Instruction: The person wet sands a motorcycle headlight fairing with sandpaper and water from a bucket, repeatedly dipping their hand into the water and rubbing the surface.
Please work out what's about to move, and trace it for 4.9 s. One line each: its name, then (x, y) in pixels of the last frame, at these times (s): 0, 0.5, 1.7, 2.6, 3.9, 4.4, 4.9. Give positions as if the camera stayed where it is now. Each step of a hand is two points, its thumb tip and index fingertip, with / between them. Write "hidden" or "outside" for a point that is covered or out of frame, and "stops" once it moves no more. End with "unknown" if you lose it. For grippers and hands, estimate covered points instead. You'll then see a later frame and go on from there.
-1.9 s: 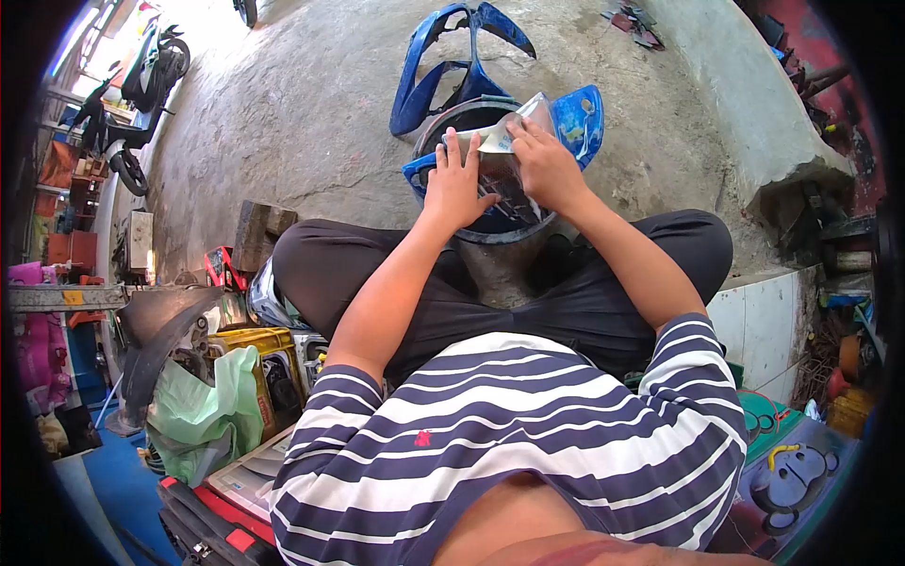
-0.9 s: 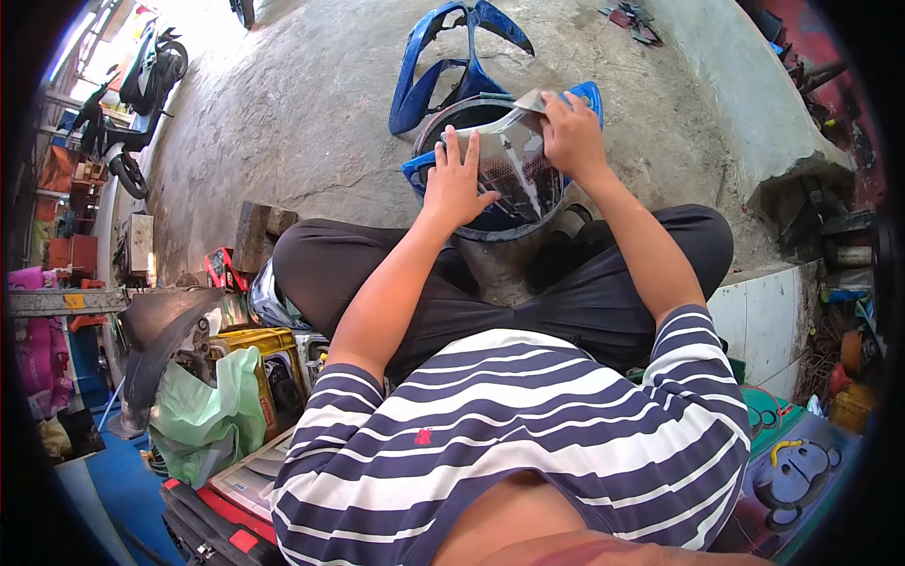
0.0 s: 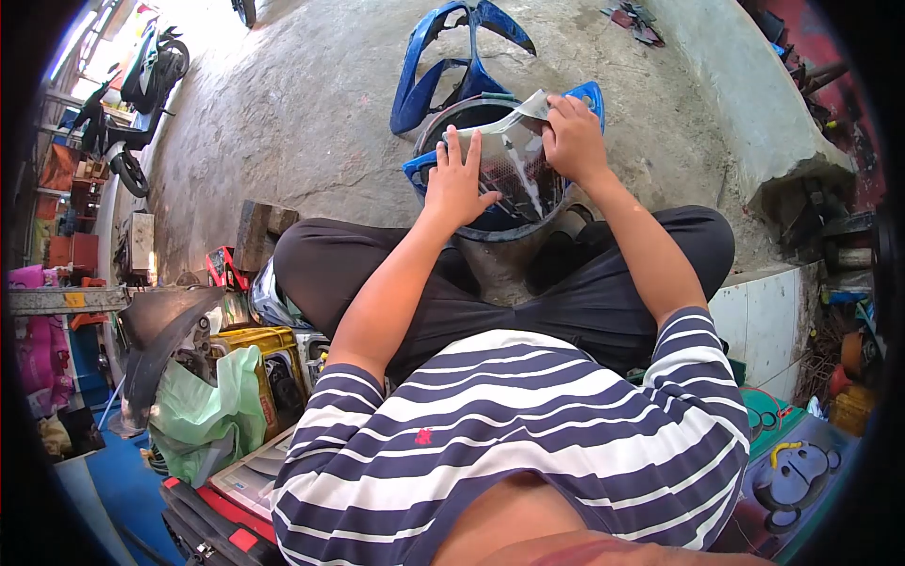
reddish-brown sandpaper piece: (536, 108) hidden hidden hidden hidden (540, 115) (557, 135)
right hand: (540, 137)/(541, 123) (543, 135)/(546, 125) (543, 136)/(545, 125) (523, 157)/(524, 147) (526, 156)/(529, 143) (548, 130)/(548, 115) (574, 133)/(561, 127)

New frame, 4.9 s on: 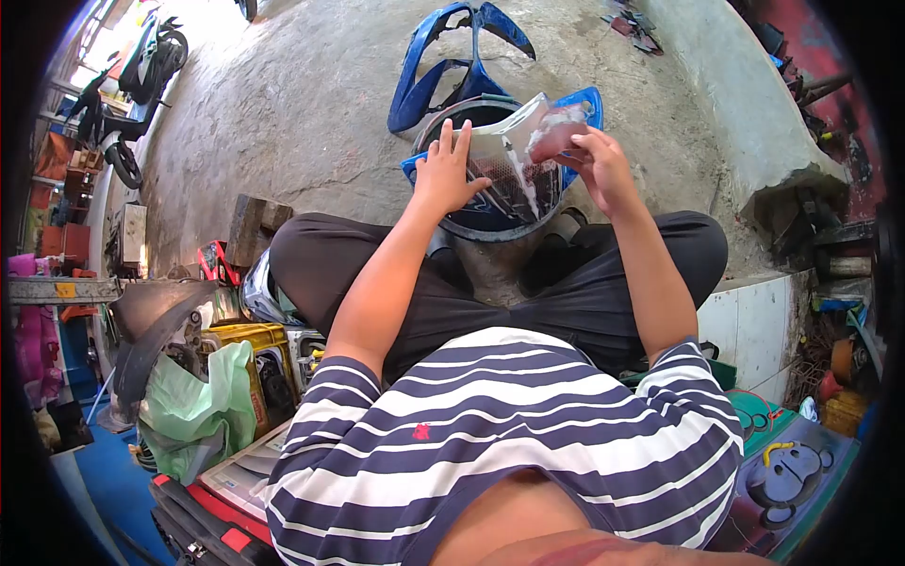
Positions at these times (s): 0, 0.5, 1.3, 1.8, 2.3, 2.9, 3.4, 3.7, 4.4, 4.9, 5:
blue motorcycle headlight fairing with clear lens: (503, 160) (507, 165) (486, 141) (486, 153) (485, 152) stops
reddish-brown sandpaper piece: (557, 137) (559, 127) (583, 149) (580, 148) (580, 143) (577, 145) stops
left hand: (485, 185)/(466, 120) (493, 167)/(470, 153) (468, 134)/(445, 125) (470, 146)/(449, 132) (464, 144)/(443, 127) (467, 143)/(450, 130) stops
right hand: (574, 136)/(561, 130) (584, 133)/(583, 127) (597, 150)/(599, 145) (592, 150)/(597, 145) (587, 148)/(590, 142) (586, 145)/(586, 145) (579, 145)/(587, 139) (576, 145)/(582, 133) (580, 142)/(583, 134) (566, 145)/(576, 137) (565, 146)/(575, 138)

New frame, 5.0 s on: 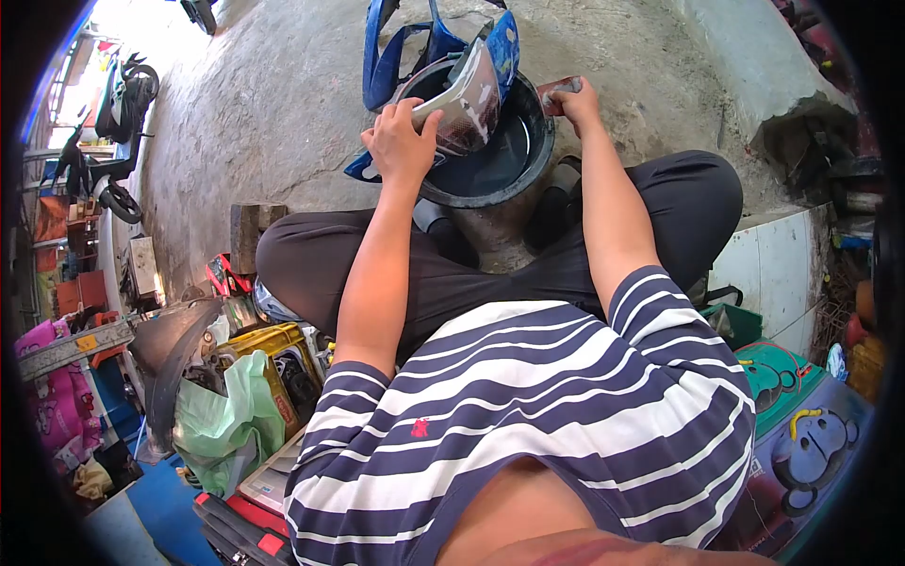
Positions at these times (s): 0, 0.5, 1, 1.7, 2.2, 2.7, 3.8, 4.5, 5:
blue motorcycle headlight fairing with clear lens: (460, 109) (459, 108) (458, 107) (459, 107) (439, 101) (434, 98) (411, 93) (398, 86) (399, 86)
left hand: (438, 113)/(418, 103) (438, 113)/(419, 102) (435, 113)/(415, 102) (429, 107)/(408, 106) (394, 87)/(384, 93) (393, 82)/(370, 77) (440, 140)/(378, 98) (427, 128)/(365, 93) (429, 128)/(367, 91)
right hand: (549, 93)/(558, 82) (543, 92)/(550, 83) (554, 78)/(555, 81) (559, 65)/(571, 68) (517, 73)/(524, 79) (487, 90)/(505, 87) (469, 84)/(476, 90) (481, 163)/(485, 168) (493, 71)/(489, 87)

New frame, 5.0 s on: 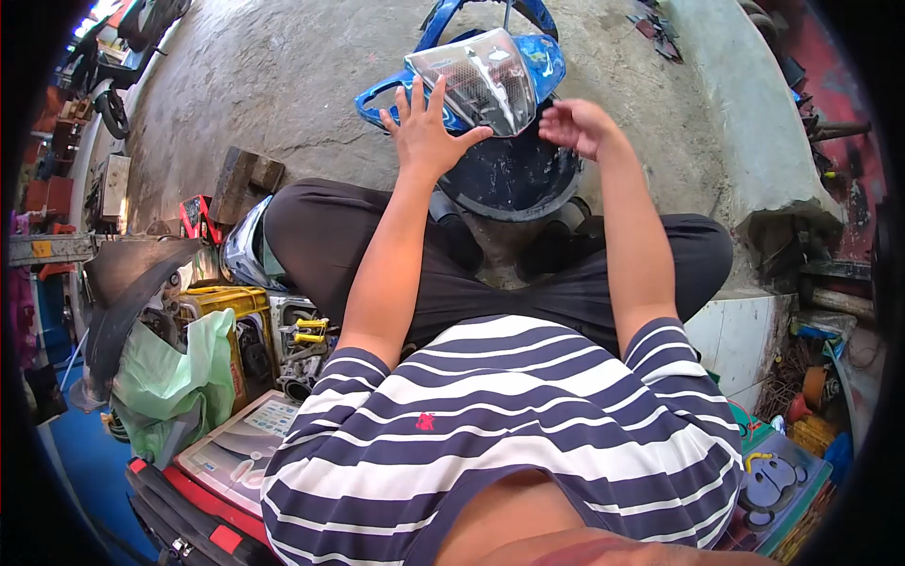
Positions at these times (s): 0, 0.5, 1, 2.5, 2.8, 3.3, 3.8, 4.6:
right hand: (554, 101)/(545, 115) (494, 46)/(487, 43) (504, 115)/(512, 85) (493, 48)/(485, 52) (484, 74)/(481, 52) (502, 58)/(509, 41) (498, 54)/(505, 32) (528, 176)/(529, 166)

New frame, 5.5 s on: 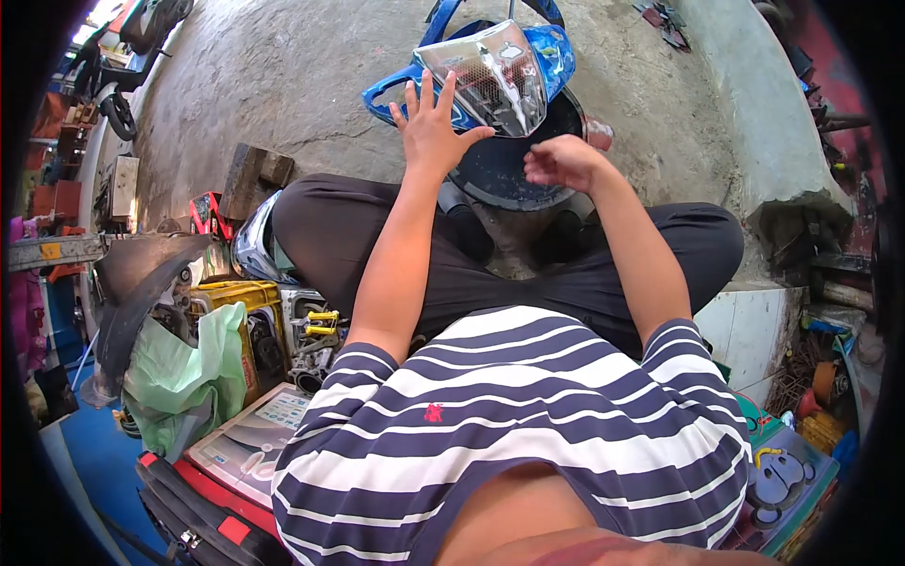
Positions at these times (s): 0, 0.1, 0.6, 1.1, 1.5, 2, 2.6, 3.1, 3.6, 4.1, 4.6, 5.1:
right hand: (533, 147)/(526, 161) (534, 122)/(525, 134) (493, 55)/(493, 39) (500, 78)/(500, 47) (489, 68)/(494, 37) (490, 74)/(495, 42) (471, 88)/(471, 49) (509, 182)/(502, 146) (521, 158)/(521, 156) (525, 166)/(527, 176) (502, 69)/(495, 79) (531, 147)/(511, 116)

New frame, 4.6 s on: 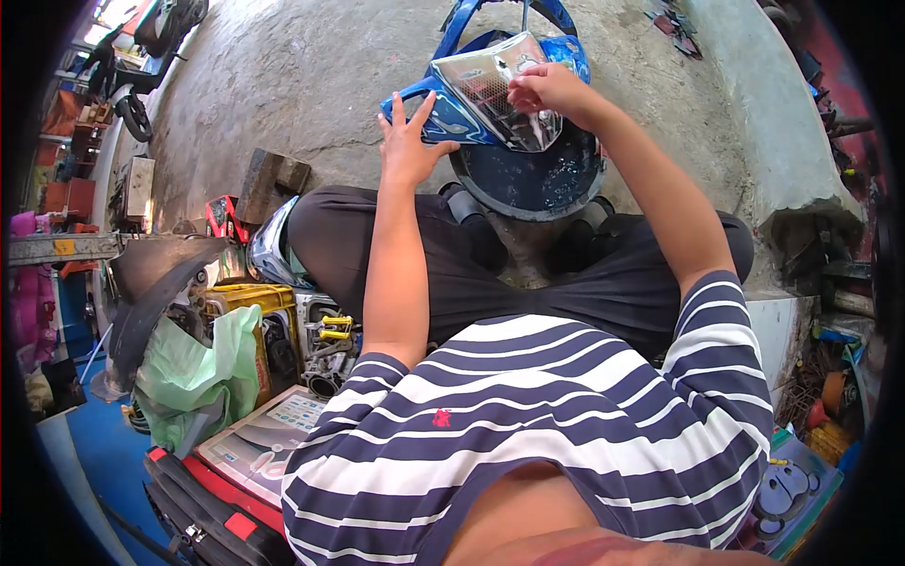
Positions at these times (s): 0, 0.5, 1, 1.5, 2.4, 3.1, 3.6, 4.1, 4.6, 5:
right hand: (516, 80)/(509, 90) (544, 158)/(525, 127) (536, 160)/(530, 118) (539, 166)/(546, 158) (541, 117)/(532, 132) (486, 111)/(485, 72) (515, 95)/(516, 60) (533, 60)/(539, 37) (524, 149)/(552, 109) (538, 179)/(549, 175)

